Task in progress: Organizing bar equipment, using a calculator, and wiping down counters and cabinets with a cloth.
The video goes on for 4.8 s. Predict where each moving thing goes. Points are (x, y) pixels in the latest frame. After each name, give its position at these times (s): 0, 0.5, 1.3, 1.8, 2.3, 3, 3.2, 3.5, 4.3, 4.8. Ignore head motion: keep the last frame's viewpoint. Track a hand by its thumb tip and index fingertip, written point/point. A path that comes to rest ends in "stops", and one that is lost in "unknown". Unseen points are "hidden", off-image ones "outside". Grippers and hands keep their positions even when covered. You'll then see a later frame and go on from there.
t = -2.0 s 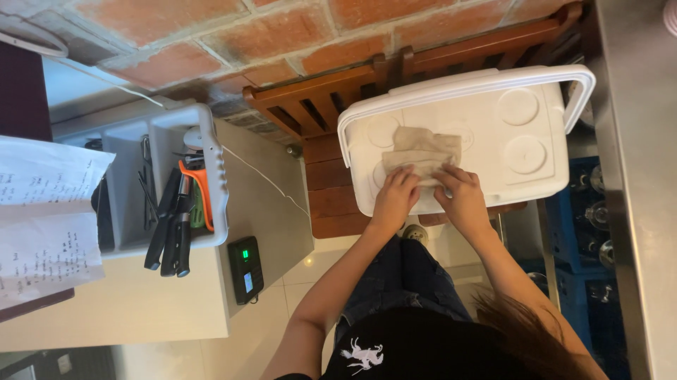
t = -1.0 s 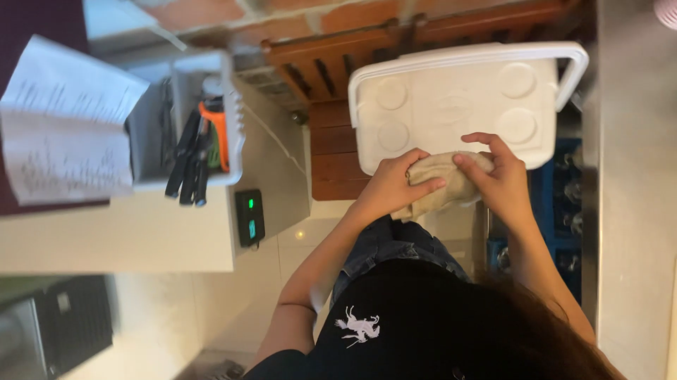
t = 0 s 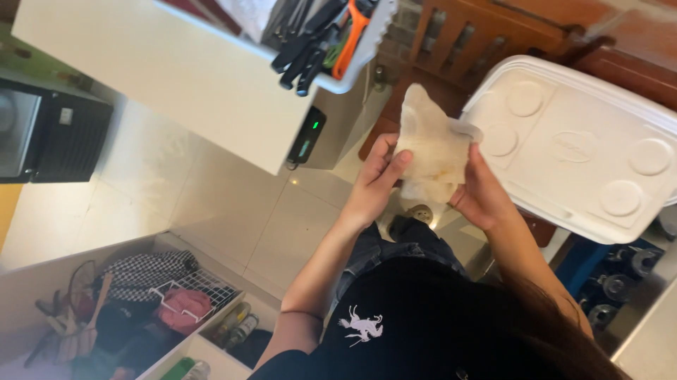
beige cleaning cloth: (434, 148) (380, 180) (291, 179) (322, 174) (340, 154) (259, 141) (216, 157) (205, 174) (242, 110) (209, 103)
left hand: (405, 153)/(412, 141) (349, 191)/(363, 179) (260, 195)/(258, 175) (305, 173)/(279, 132) (318, 166)/(328, 155) (263, 156)/(262, 144) (221, 164)/(216, 150) (203, 176)/(217, 150) (186, 142)/(197, 119) (193, 136)/(201, 102)
right hand: (472, 147)/(441, 143) (392, 176)/(388, 150) (309, 169)/(300, 167) (331, 172)/(324, 162) (347, 159)/(342, 157) (254, 162)/(277, 105) (221, 172)/(217, 136) (190, 195)/(203, 142) (238, 124)/(248, 101) (215, 112)/(228, 95)

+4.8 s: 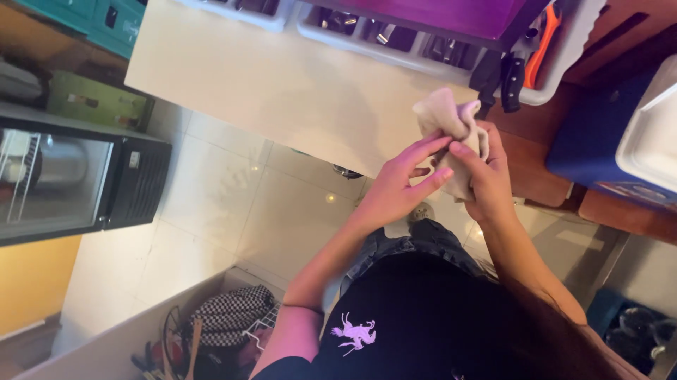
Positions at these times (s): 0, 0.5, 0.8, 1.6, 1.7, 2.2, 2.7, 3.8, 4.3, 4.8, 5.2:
beige cleaning cloth: (454, 135) (518, 97) (509, 103) (418, 140) (410, 141) (422, 150) (439, 103) (372, 156) (372, 137) (387, 91) (387, 87)
left hand: (448, 174)/(448, 135) (420, 158)/(429, 137) (387, 148)/(396, 129) (409, 177)/(415, 155) (415, 177)/(413, 155) (416, 185)/(419, 152) (427, 150)/(430, 102) (355, 181)/(366, 157) (359, 174)/(366, 137) (373, 131)/(380, 91) (375, 120)/(381, 85)
right hand: (457, 145)/(463, 124) (502, 111)/(533, 87) (514, 127)/(524, 105) (420, 164)/(418, 143) (415, 161)/(414, 142) (416, 181)/(426, 152) (418, 137)/(438, 97) (341, 182)/(368, 152) (349, 159)/(369, 128) (365, 118)/(386, 84) (366, 111)/(386, 75)

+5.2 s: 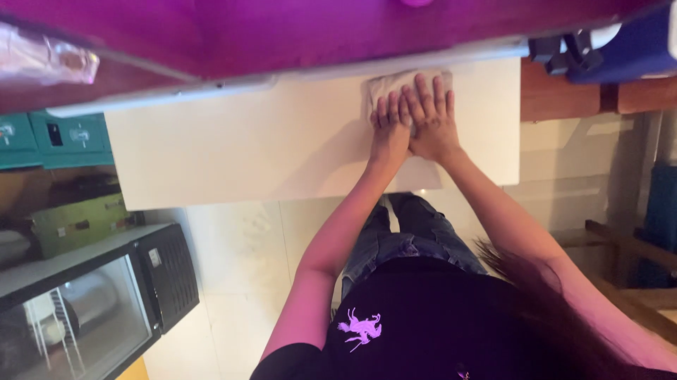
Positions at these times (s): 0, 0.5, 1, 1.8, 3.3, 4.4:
beige cleaning cloth: (409, 95) (400, 144) (394, 166) (384, 112) (358, 171) (352, 105)
left hand: (403, 130)/(401, 95) (402, 190)/(393, 147) (394, 207)/(388, 167) (390, 163)/(378, 117) (361, 210)/(352, 171) (361, 156)/(344, 109)
right hand: (400, 131)/(408, 86) (389, 181)/(397, 141) (381, 200)/(392, 162) (373, 153)/(381, 108) (342, 204)/(355, 167) (345, 137)/(346, 98)

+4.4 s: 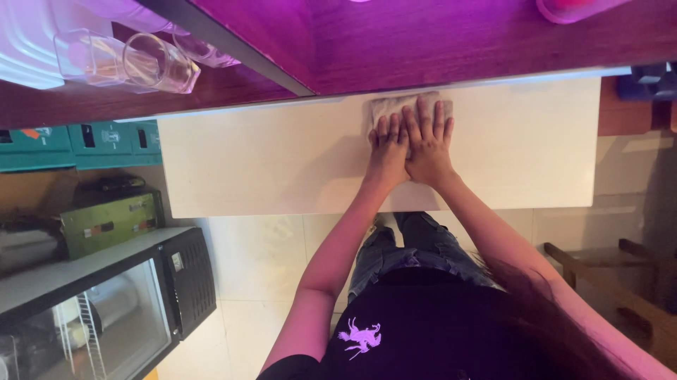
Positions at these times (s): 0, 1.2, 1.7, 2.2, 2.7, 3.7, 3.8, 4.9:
beige cleaning cloth: (410, 116) (374, 191) (365, 124) (357, 125) (316, 195) (317, 122) (316, 118) (257, 178)
left hand: (414, 168)/(401, 119) (374, 239)/(367, 193) (370, 180)/(359, 129) (362, 173)/(348, 129) (315, 244)/(309, 200) (320, 172)/(311, 124) (320, 170)/(310, 125) (260, 233)/(248, 186)
right hand: (402, 149)/(407, 108) (353, 223)/(368, 187) (354, 157)/(360, 117) (350, 157)/(348, 118) (296, 224)/(306, 190) (308, 154)/(308, 108) (308, 156)/(308, 111) (245, 205)/(250, 170)

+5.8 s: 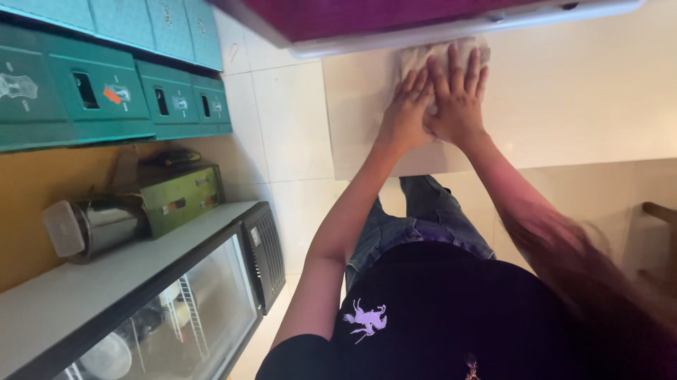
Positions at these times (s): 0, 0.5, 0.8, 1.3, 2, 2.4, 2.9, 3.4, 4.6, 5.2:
beige cleaning cloth: (443, 64) (393, 141) (382, 147) (378, 95) (378, 69) (373, 102) (364, 158) (363, 179) (363, 59) (228, 30)
left hand: (439, 130)/(433, 76) (389, 206)/(383, 151) (375, 209)/(372, 156) (370, 160)/(370, 104) (374, 131)/(369, 76) (377, 169)/(364, 113) (364, 215)/(357, 165) (350, 191)/(354, 182) (293, 200)/(258, 145) (202, 74)/(165, 36)
right hand: (425, 110)/(434, 57) (369, 176)/(382, 136) (354, 180)/(372, 140) (353, 135)/(368, 87) (357, 110)/(370, 56) (359, 147)/(364, 98) (354, 187)/(356, 155) (351, 196)/(357, 181) (347, 113)/(344, 95) (255, 60)/(239, 22)

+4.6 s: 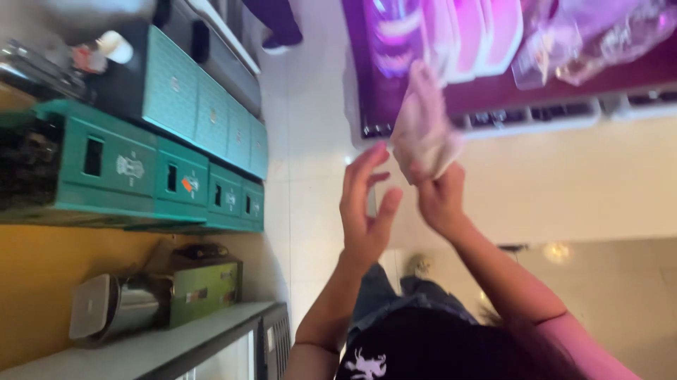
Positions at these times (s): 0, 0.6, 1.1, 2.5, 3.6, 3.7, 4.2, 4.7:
beige cleaning cloth: (425, 127) (359, 93) outside (350, 115) outside outside outside outside
left hand: (398, 186)/(378, 148) (345, 111)/(333, 87) outside (347, 118)/(335, 114) (252, 15)/outside (351, 33)/(368, 20) outside outside
right hand: (413, 161)/(407, 153) (359, 120)/(361, 93) (357, 27)/outside (359, 153)/(355, 109) (297, 104)/(332, 53) (303, 77)/(305, 32) outside outside

